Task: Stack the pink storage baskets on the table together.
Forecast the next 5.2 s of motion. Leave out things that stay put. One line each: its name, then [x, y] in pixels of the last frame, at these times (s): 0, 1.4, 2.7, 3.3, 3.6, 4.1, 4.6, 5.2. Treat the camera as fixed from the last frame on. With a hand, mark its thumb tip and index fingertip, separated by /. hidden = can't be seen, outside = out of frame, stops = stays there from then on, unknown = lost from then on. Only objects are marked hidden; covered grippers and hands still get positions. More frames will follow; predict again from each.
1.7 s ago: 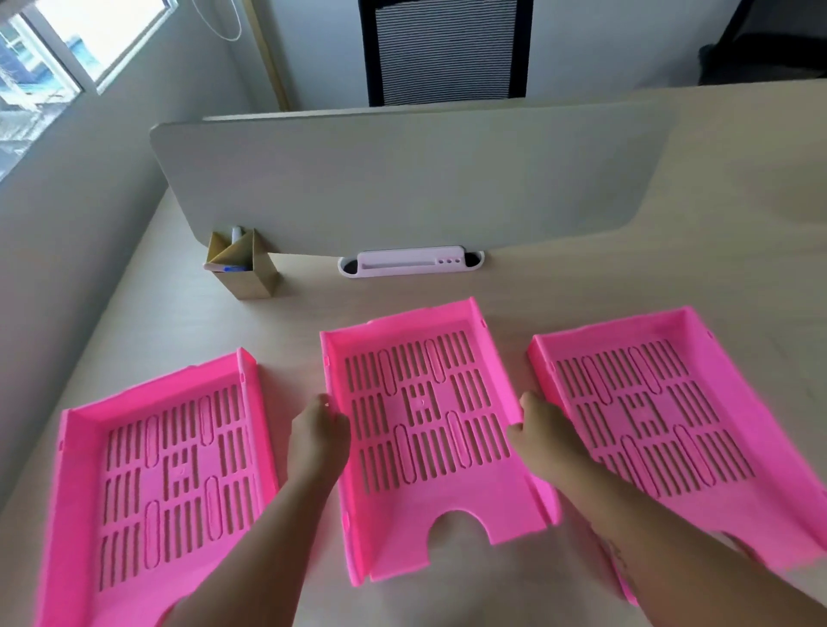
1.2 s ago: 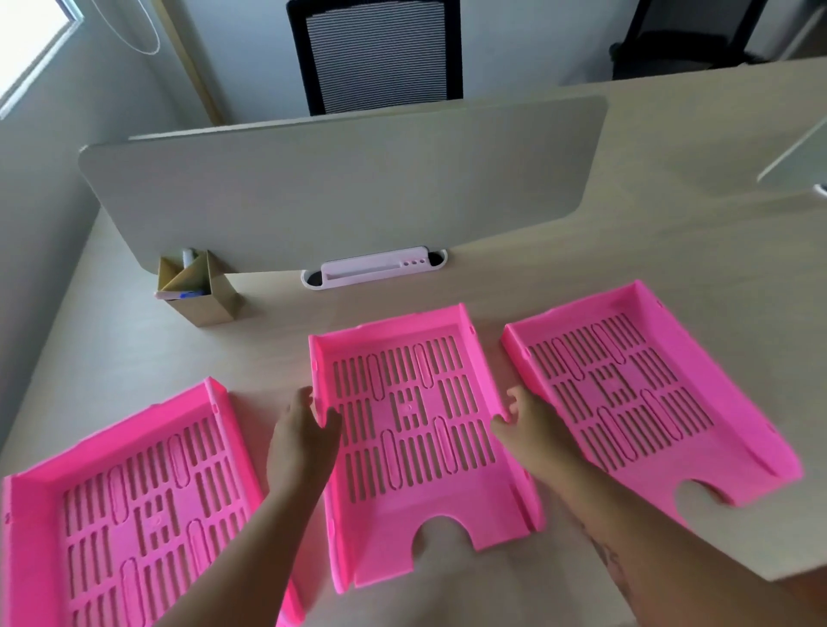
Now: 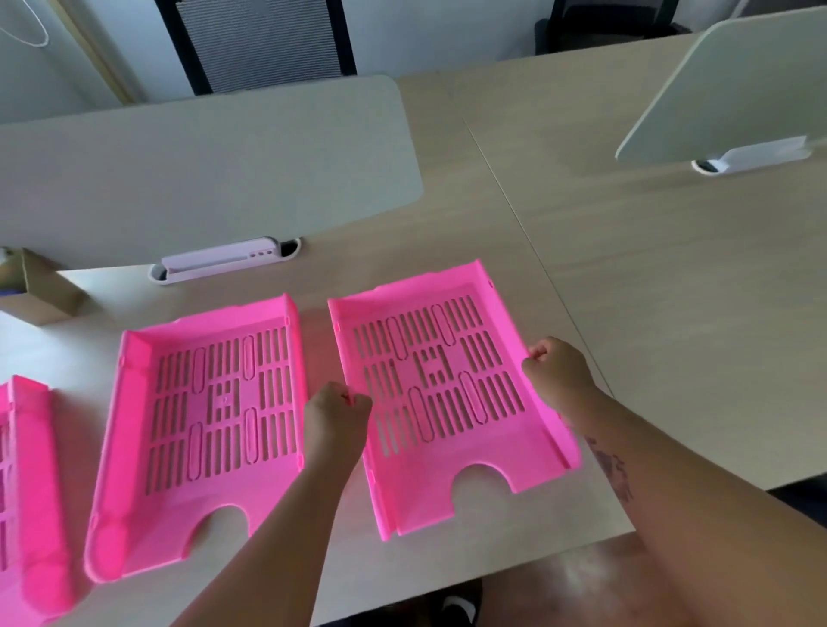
pink slotted plastic basket: [446, 390] [199, 423] stops
pink slotted plastic basket: [23, 498] [23, 498] [23, 498] [46, 508] [6, 478] [136, 328] [230, 372] [233, 374]
left hand: [355, 403]/[353, 410] [74, 412]/[110, 433] outside outside outside outside [21, 467]/[44, 492] [44, 511]/[61, 498]
right hand: [534, 363]/[530, 363] [275, 376]/[287, 389] [98, 393]/[120, 346] [15, 528]/[44, 479] outside [157, 362]/[138, 355] [267, 389]/[265, 370] [268, 416]/[269, 394]

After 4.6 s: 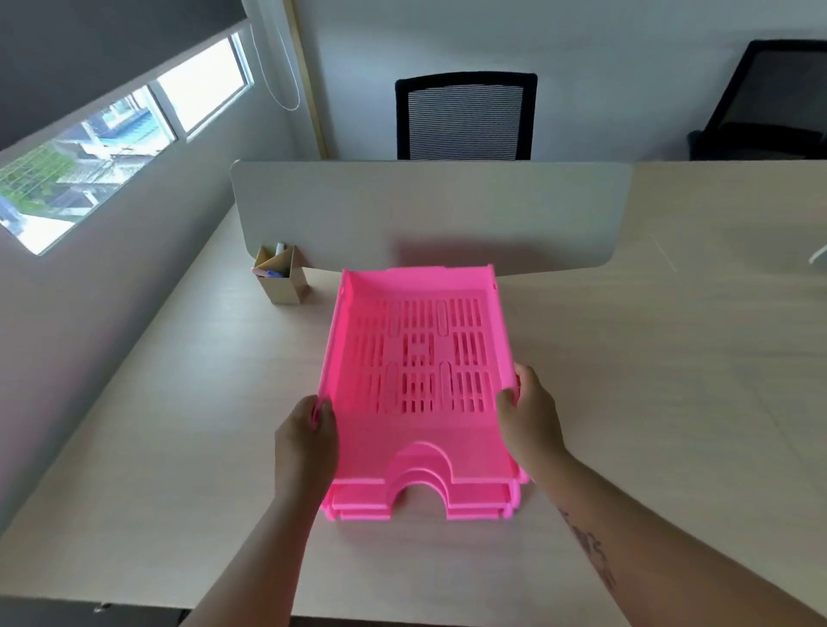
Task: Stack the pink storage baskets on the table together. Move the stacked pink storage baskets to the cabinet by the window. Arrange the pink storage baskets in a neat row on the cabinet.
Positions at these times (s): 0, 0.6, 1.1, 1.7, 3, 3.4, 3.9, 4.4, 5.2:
pink slotted plastic basket: [420, 420] [420, 420] [416, 421] [401, 396] hidden hidden hidden hidden hidden
pink slotted plastic basket: [420, 401] [420, 401] [418, 402] [401, 363] hidden hidden hidden hidden hidden
pink slotted plastic basket: [419, 375] [412, 378] [412, 378] [394, 331] hidden hidden hidden hidden hidden
left hand: [319, 401]/[330, 426] [323, 442]/[339, 435] [330, 463]/[336, 441] [290, 395]/[318, 394] unknown
right hand: [507, 389]/[500, 374] [505, 413]/[500, 396] [483, 453]/[492, 457] [479, 386]/[474, 383] unknown

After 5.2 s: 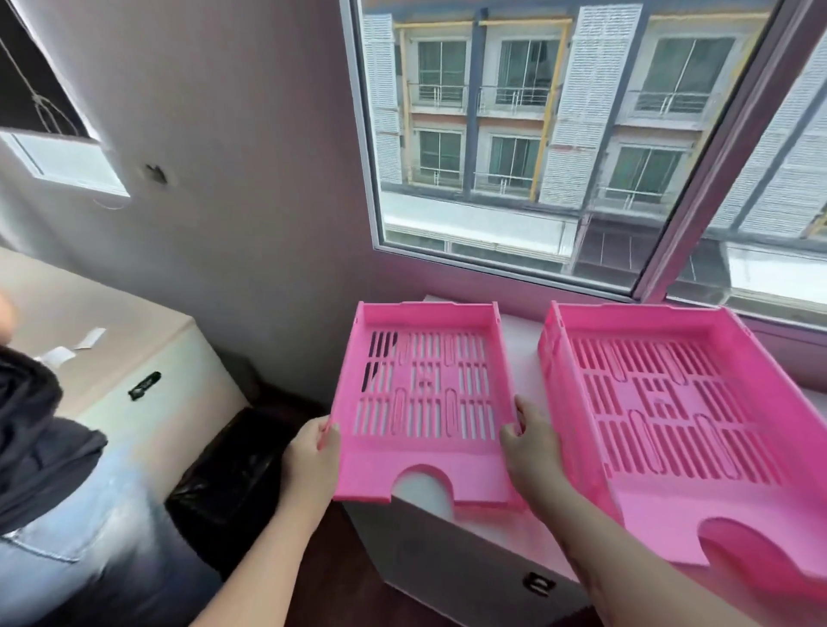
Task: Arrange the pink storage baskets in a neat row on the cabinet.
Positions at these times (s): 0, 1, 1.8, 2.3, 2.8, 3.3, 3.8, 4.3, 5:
pink slotted plastic basket: [672, 459] [672, 459] [672, 459] [672, 459] [655, 449] [643, 436] [629, 416] [653, 419] [639, 417]
pink slotted plastic basket: [678, 424] [663, 427] outside outside outside outside outside outside outside
pink slotted plastic basket: [424, 401] [443, 387] stops
left hand: [334, 427]/[345, 425] [563, 399]/[546, 384] [778, 379]/[785, 392] [817, 486]/[787, 478] [717, 499]/[678, 457] [715, 516]/[683, 460] [714, 490]/[675, 439] [806, 572]/[732, 485] [806, 572]/[734, 479]
right hand: [510, 427]/[518, 394] [812, 468]/[812, 463] outside outside outside outside outside outside outside

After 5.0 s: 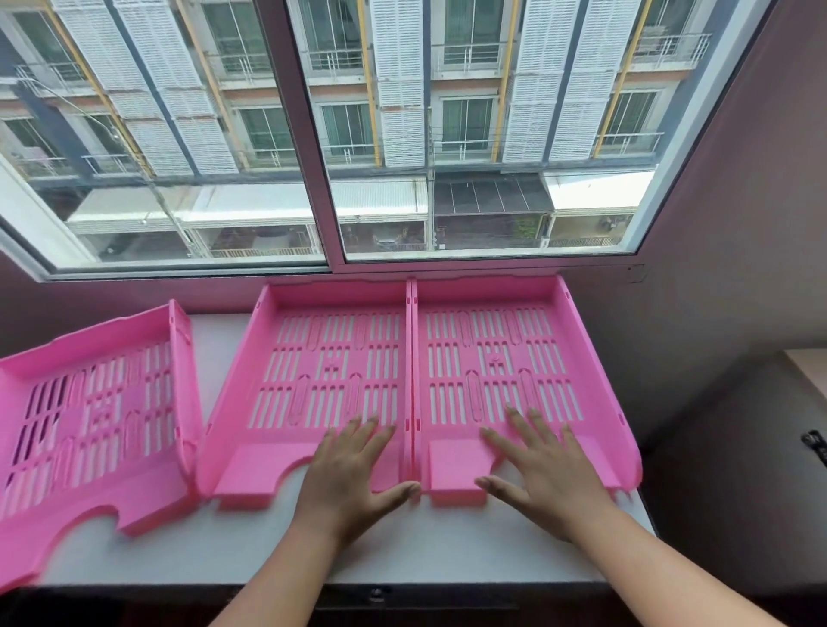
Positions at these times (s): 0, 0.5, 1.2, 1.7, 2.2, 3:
pink slotted plastic basket: [88, 437] [88, 437] [72, 429] [89, 410] [119, 391] [114, 394]
left hand: [419, 483]/[395, 416] [212, 445]/[196, 408] [181, 489]/[189, 434] [169, 506]/[200, 444] [182, 493]/[217, 430] [224, 461]/[207, 395]
right hand: [479, 476]/[483, 416] [317, 420]/[346, 362] [251, 465]/[291, 410] [249, 467]/[292, 410] [237, 495]/[287, 422] [327, 433]/[365, 376]

